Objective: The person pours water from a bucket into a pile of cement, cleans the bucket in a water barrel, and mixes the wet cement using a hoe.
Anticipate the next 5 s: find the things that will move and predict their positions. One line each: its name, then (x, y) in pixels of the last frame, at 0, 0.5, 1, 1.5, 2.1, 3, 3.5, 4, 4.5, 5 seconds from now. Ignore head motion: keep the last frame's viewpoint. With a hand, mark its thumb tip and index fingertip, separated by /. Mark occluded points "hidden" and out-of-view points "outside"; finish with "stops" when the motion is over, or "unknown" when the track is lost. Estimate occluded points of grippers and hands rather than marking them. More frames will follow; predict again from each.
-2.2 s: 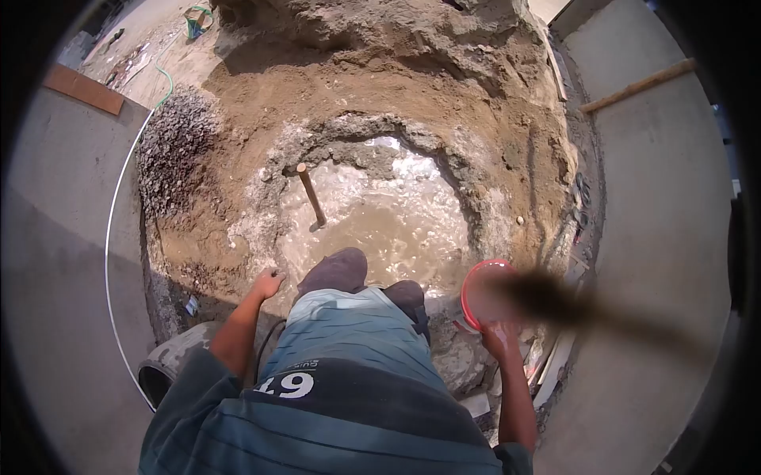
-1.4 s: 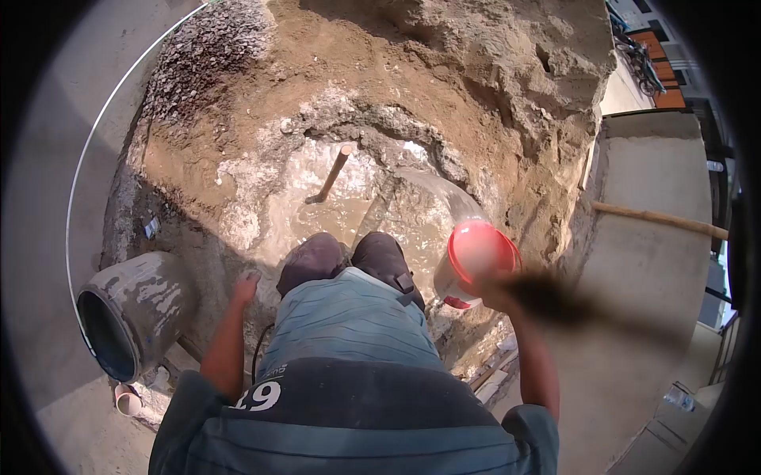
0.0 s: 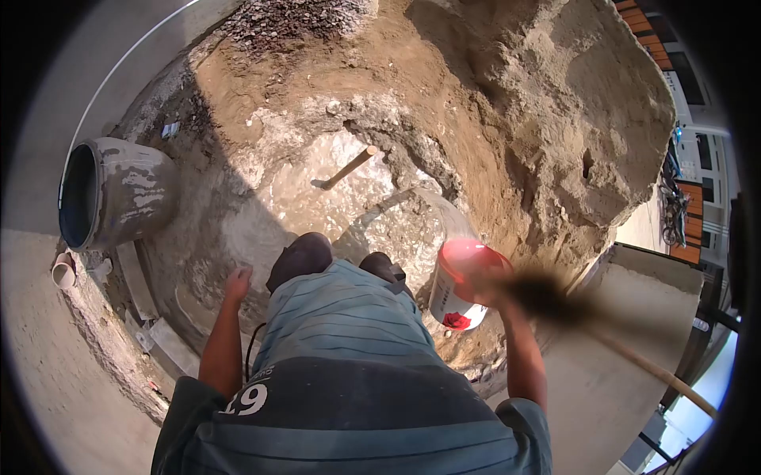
red and white plastic bucket: (466, 285) (477, 263) (479, 238) (479, 198) (458, 142) (519, 180) (486, 293) (449, 307) (358, 227) (139, 238)
left hand: (251, 268)/(247, 270) (249, 282)/(250, 286) (249, 279)/(248, 279) (251, 286)/(252, 287) (251, 297)/(255, 298) (249, 283)/(250, 285) (252, 304)/(255, 305) (255, 327)/(254, 329) (258, 340)/(257, 339) (257, 350)/(264, 348)
right hand: (475, 288)/(470, 276) (488, 250)/(487, 238) (496, 216)/(492, 206) (487, 167)/(484, 163) (451, 107)/(449, 103) (501, 142)/(502, 140) (461, 267)/(474, 260) (446, 297)/(450, 290) (367, 227)/(362, 214) (137, 219)/(123, 209)

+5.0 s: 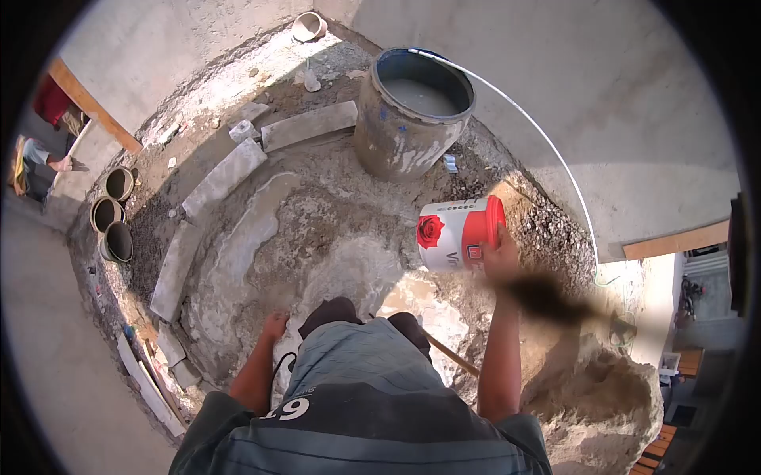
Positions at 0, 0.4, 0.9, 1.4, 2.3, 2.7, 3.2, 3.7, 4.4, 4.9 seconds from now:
red and white plastic bucket: (459, 234) (481, 63) (425, 84) (425, 84) (425, 84) (425, 84) (425, 84) (425, 84) (425, 84) (424, 77)
left hand: (289, 314)/(287, 318) (282, 342)/(281, 337) (344, 256)/(334, 263) (600, 249)/(611, 269) (312, 386)/(309, 389) (326, 347)/(322, 346) (293, 301)/(293, 306) (292, 267)/(292, 272) (397, 89)/(391, 94) (409, 77)/(408, 80)
right hand: (484, 242)/(489, 221) (536, 115)/(544, 93) (565, 371)/(564, 370) (574, 378)/(577, 368) (518, 370)/(520, 361) (497, 319)/(497, 310) (474, 245)/(474, 236) (477, 171)/(475, 168) (408, 112)/(404, 120) unknown

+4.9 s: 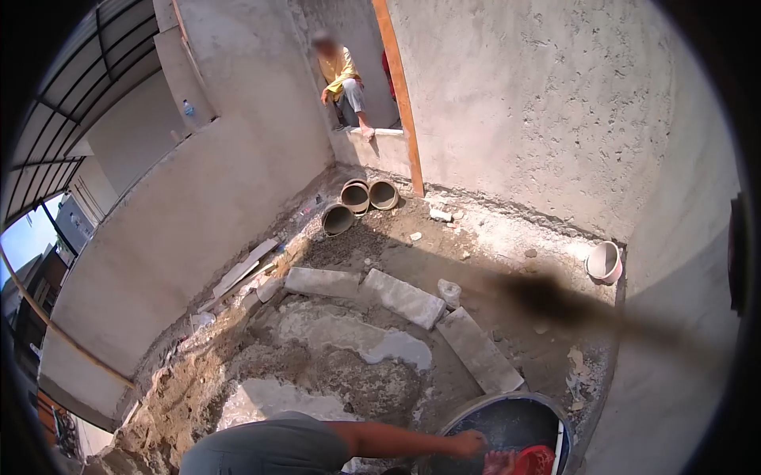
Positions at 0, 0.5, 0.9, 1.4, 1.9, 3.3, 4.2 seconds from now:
red and white plastic bucket: (507, 462) (516, 458) (522, 456) (503, 446) (499, 453) stops
left hand: (486, 447)/(487, 446) (502, 441)/(509, 449) (476, 456)/(475, 452) (480, 448)/(494, 430) (194, 346)/(197, 366) (192, 447)/(196, 448) (213, 461)/(220, 465)

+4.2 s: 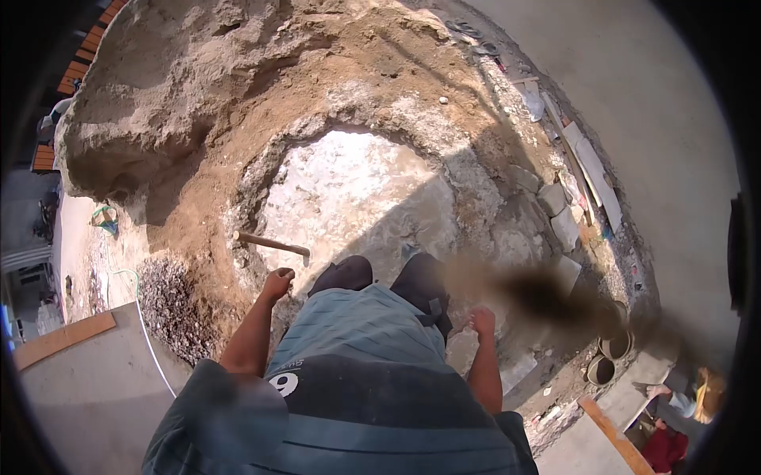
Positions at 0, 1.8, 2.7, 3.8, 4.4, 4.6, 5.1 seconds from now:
left hand: (293, 272)/(293, 272) (226, 311)/(220, 313) unknown
right hand: (472, 310)/(470, 307) (274, 146)/(274, 138) unknown

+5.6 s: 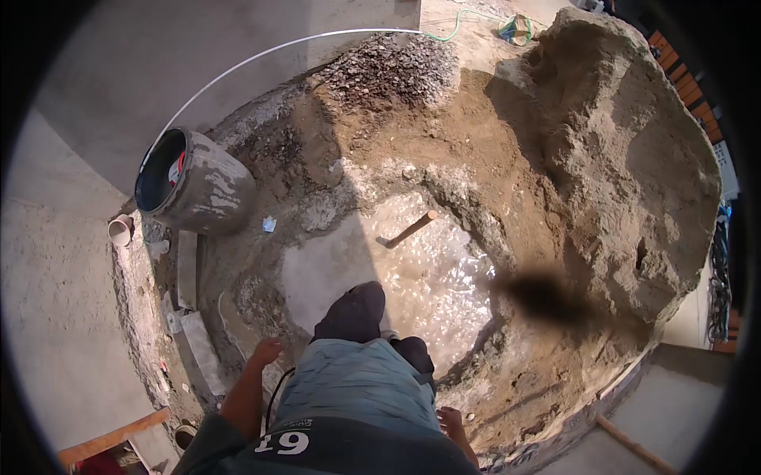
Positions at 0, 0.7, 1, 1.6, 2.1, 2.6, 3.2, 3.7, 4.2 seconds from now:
hoe with wooden handle: (409, 230) (409, 230) (409, 230) (409, 230) (414, 245) (394, 282) (424, 244) (401, 264) (395, 320)
left hand: (282, 347)/(281, 345) (263, 222)/(247, 199) (312, 89)/(282, 52) (424, 224)/(419, 239) (433, 231)/(436, 233) (392, 323)/(387, 318) (397, 286)/(393, 287) (385, 297)/(381, 298) (360, 356)/(358, 353)
right hand: (437, 411)/(440, 407) (479, 258)/(484, 253) (492, 265)/(497, 255) (517, 341)/(518, 341) (490, 358)/(491, 358) (387, 272)/(395, 278) (410, 232)/(413, 233) (396, 247)/(395, 251) (380, 305)/(383, 306)

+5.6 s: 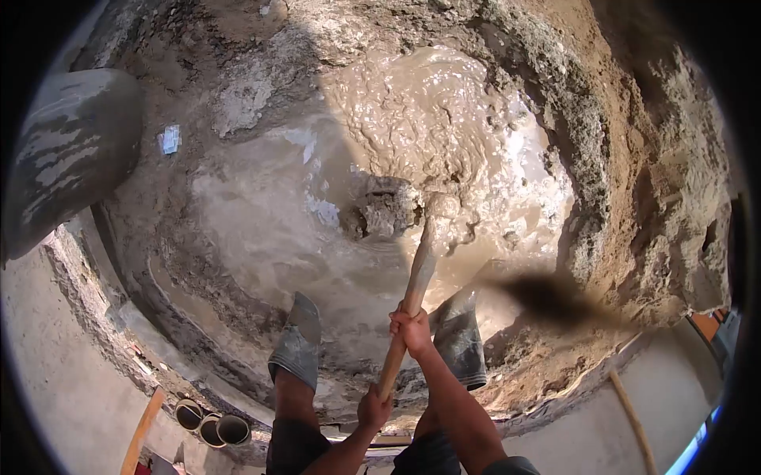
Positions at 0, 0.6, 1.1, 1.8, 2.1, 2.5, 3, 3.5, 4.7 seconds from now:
hoe with wooden handle: (411, 299) (514, 188) (469, 264) (517, 310) (536, 245) (516, 268) (419, 292) (397, 345) (461, 320)
left hand: (391, 397)/(379, 392) (479, 289)/(466, 281) (424, 369)/(412, 357) (414, 351)/(409, 341) (476, 306)/(468, 296) (459, 345)/(448, 334) (328, 350)/(325, 337) (270, 320)/(271, 313) (387, 380)/(382, 365)
right hand: (392, 314)/(398, 313) (510, 161)/(507, 167) (469, 226)/(463, 235) (497, 304)/(499, 309) (544, 221)/(539, 222) (521, 235)/(516, 237) (427, 263)/(424, 265) (366, 329)/(375, 332) (471, 283)/(469, 283)

